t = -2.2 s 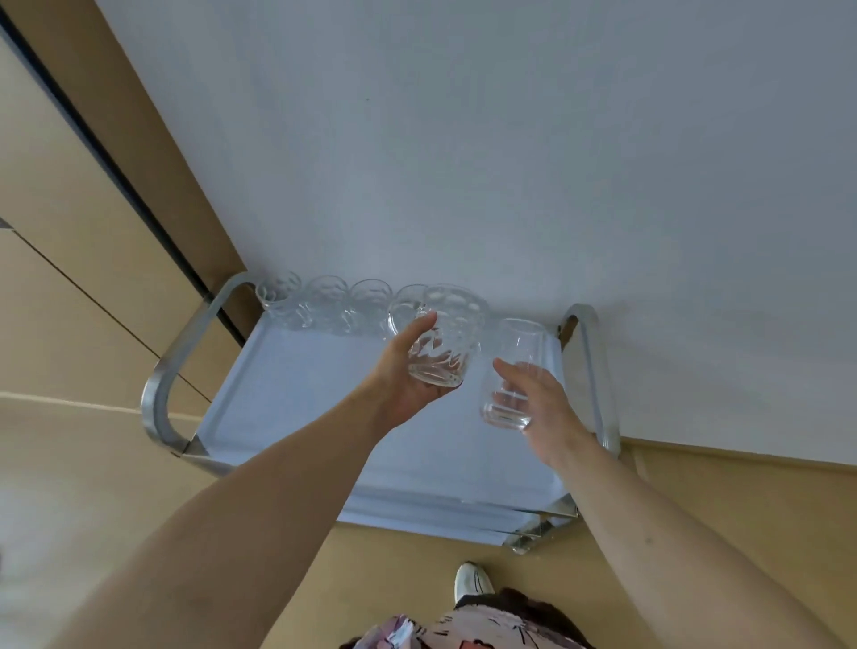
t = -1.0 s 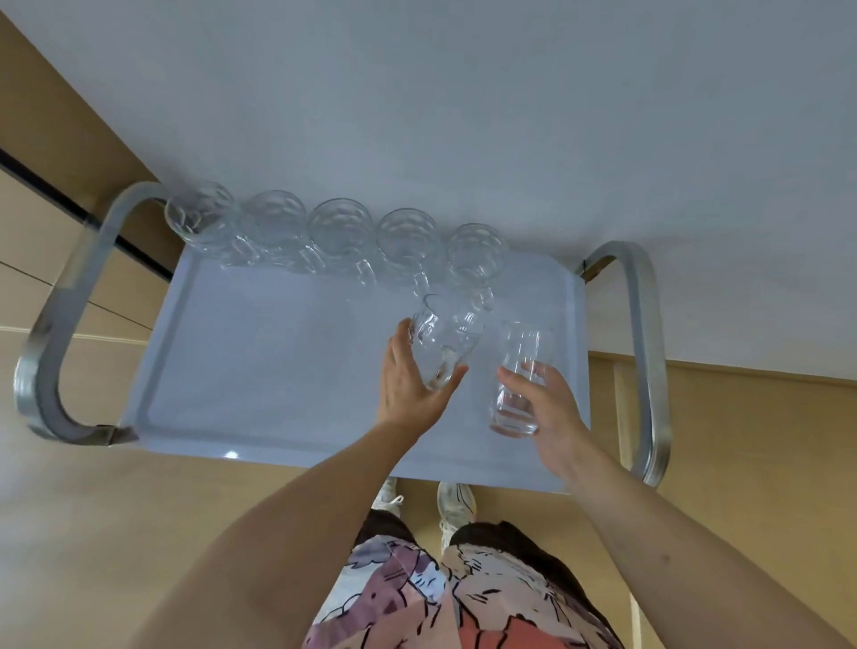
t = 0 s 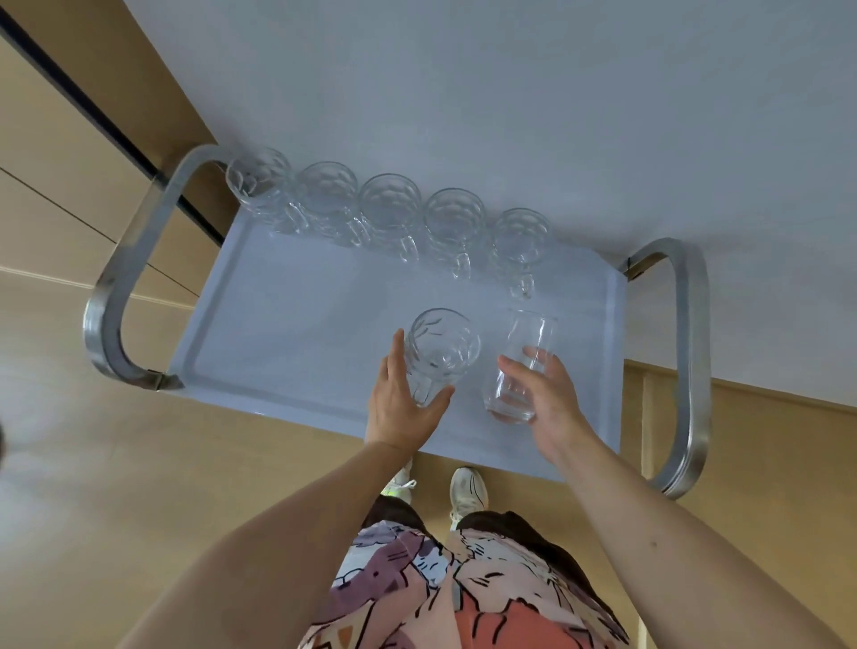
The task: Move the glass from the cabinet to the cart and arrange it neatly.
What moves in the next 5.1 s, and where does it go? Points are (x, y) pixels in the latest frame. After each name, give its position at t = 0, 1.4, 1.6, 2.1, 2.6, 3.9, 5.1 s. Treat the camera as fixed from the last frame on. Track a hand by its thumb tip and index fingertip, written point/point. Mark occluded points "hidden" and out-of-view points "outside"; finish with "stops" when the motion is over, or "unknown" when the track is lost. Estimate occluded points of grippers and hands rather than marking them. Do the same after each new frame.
clear glass mug with handle: (439, 353) (588, 261) (585, 259) (588, 262) (586, 252) stops
tall clear glass tumbler: (521, 368) (635, 370) (641, 364) (643, 344) (652, 322) (239, 637) (337, 467)
left hand: (452, 388)/(402, 331) (622, 275)/(616, 227) (613, 268)/(607, 230) (626, 257)/(593, 223) (594, 215)/(567, 183) (236, 526)/(218, 474) (341, 392)/(329, 369)
right hand: (496, 361)/(519, 349) (591, 357)/(608, 350) (600, 353)/(614, 349) (604, 335)/(617, 334) (596, 315)/(609, 302) (252, 586)/(316, 515) (340, 420)/(364, 387)

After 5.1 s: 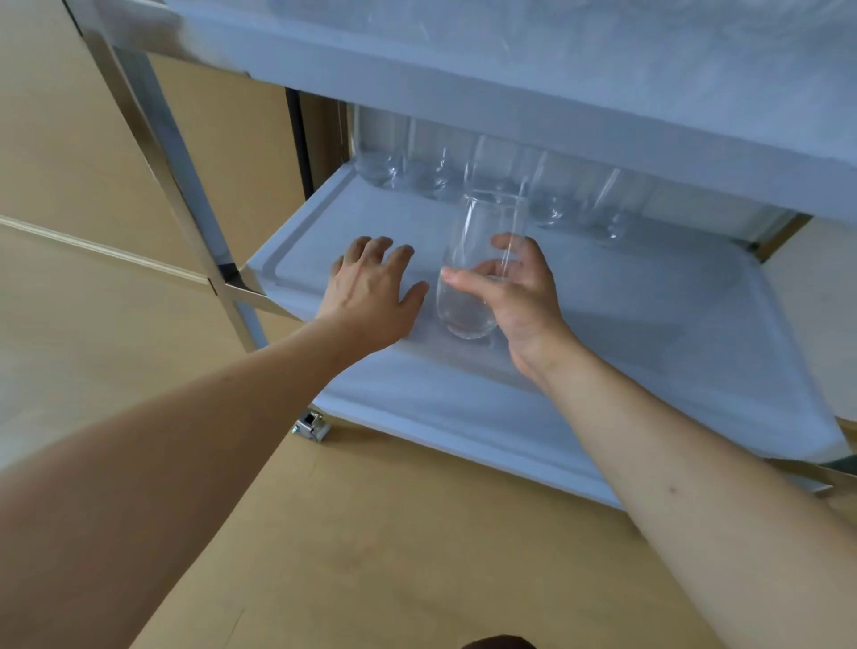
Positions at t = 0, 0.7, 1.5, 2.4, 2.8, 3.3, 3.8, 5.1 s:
tall clear glass tumbler: (479, 265) (713, 268) (697, 242) (698, 229) (698, 229) hidden hidden hidden
left hand: (421, 282)/(403, 249) (598, 289)/(589, 260) (598, 282)/(587, 277) (601, 283)/(586, 278) (590, 281)/(580, 262) (587, 310)/(559, 284) unknown
right hand: (441, 273)/(483, 240) (639, 260)/(690, 245) (651, 222)/(710, 206) (646, 241)/(720, 224) (621, 284)/(673, 254) (649, 316)/(679, 286) unknown

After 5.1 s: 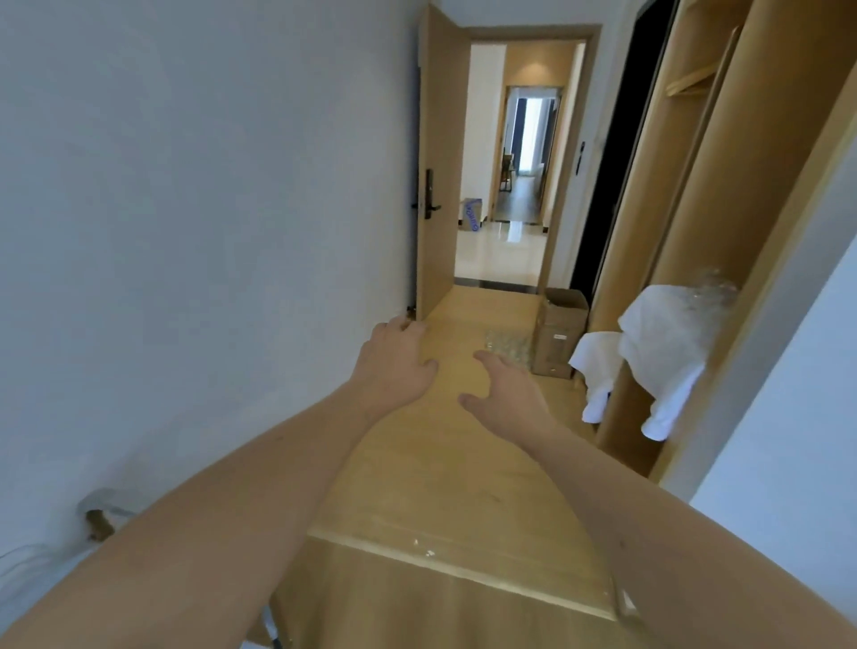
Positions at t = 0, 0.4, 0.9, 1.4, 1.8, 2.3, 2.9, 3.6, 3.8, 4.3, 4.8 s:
left hand: (433, 358)/(424, 323) (521, 307)/(513, 281) (527, 282)/(525, 266) (527, 269)/(531, 259) (572, 262)/(575, 251) (634, 263)/(640, 252) (659, 253)/(667, 248) (697, 259)/(712, 252) (729, 264)/(749, 255) (749, 302)/(787, 301) (737, 308)/(770, 313)
right hand: (460, 392)/(477, 349) (532, 328)/(545, 303) (536, 308)/(552, 294) (535, 287)/(554, 277) (576, 277)/(596, 268) (638, 277)/(659, 270) (663, 266)/(689, 261) (711, 264)/(744, 261) (738, 271)/(768, 271) (746, 308)/(784, 313) (747, 313)/(781, 320)

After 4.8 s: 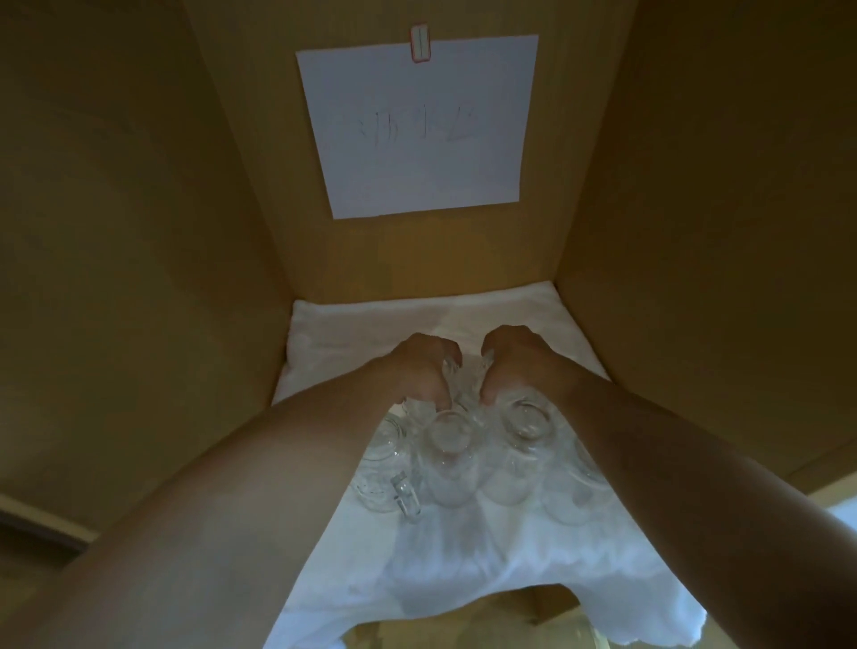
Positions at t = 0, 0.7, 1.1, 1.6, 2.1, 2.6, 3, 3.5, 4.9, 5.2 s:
clear glass mug with handle: (437, 384) (367, 236) (380, 267) outside hidden hidden hidden hidden hidden hidden
clear glass mug with handle: (498, 375) (485, 274) (571, 289) outside hidden hidden hidden hidden hidden hidden
left hand: (445, 416)/(459, 368) (379, 215)/(330, 217) (357, 251)/(361, 248) outside/(783, 569) unknown
right hand: (482, 409)/(486, 363) (495, 247)/(496, 257) (642, 298)/(580, 281) unknown

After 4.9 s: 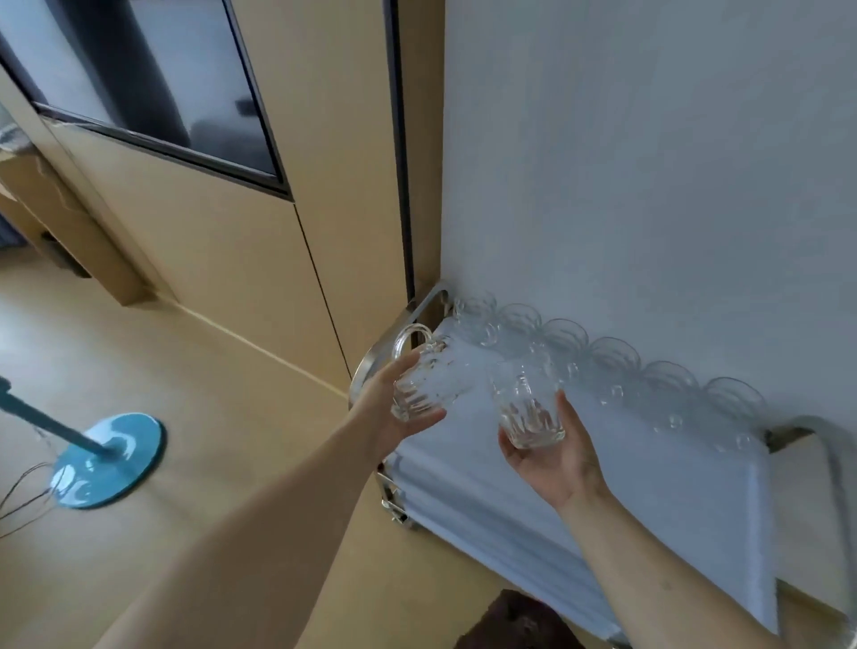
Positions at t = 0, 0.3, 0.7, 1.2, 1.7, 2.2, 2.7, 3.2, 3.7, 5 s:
clear glass mug with handle: (431, 377) (441, 364) (443, 363) (440, 351) (438, 361) (446, 352) (447, 342) (452, 344) (455, 339) (460, 337)
clear glass mug with handle: (526, 403) (517, 379) (505, 360) (487, 344) (491, 342) (502, 346) (491, 345) (491, 345) (491, 345) (504, 349)
left hand: (430, 357)/(419, 363) (438, 345)/(435, 357) (443, 346)/(445, 361) (439, 335)/(448, 355) (441, 347)/(442, 363) (452, 353)/(441, 347) (457, 349)/(448, 338) (454, 367)/(442, 327) (444, 386)/(434, 326) (447, 371)/(450, 328)
right hand: (545, 390)/(521, 399) (538, 386)/(521, 390) (513, 380)/(501, 389) (496, 382)/(499, 380) (485, 394)/(515, 378) (487, 405)/(523, 372) (526, 401)/(547, 362) (440, 314)/(465, 316) (435, 339)/(468, 310) (496, 389)/(513, 351)

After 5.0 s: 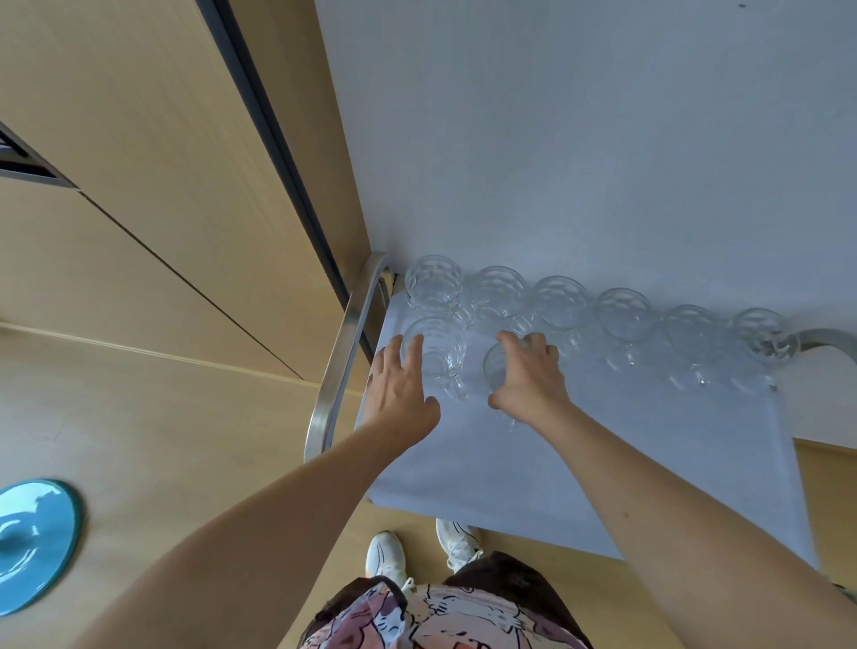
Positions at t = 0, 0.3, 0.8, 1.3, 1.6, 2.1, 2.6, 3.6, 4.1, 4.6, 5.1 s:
clear glass mug with handle: (509, 371) (496, 355) (502, 359) (508, 417) (513, 463) hidden hidden hidden hidden hidden hidden
left hand: (427, 398)/(414, 334) (440, 394)/(411, 334) (448, 394)/(423, 330) (553, 429)/(555, 339) (829, 625)/outside outside unknown
right hand: (497, 403)/(502, 340) (494, 391)/(493, 327) (512, 385)/(497, 317) (639, 490)/(687, 412) outside outside unknown

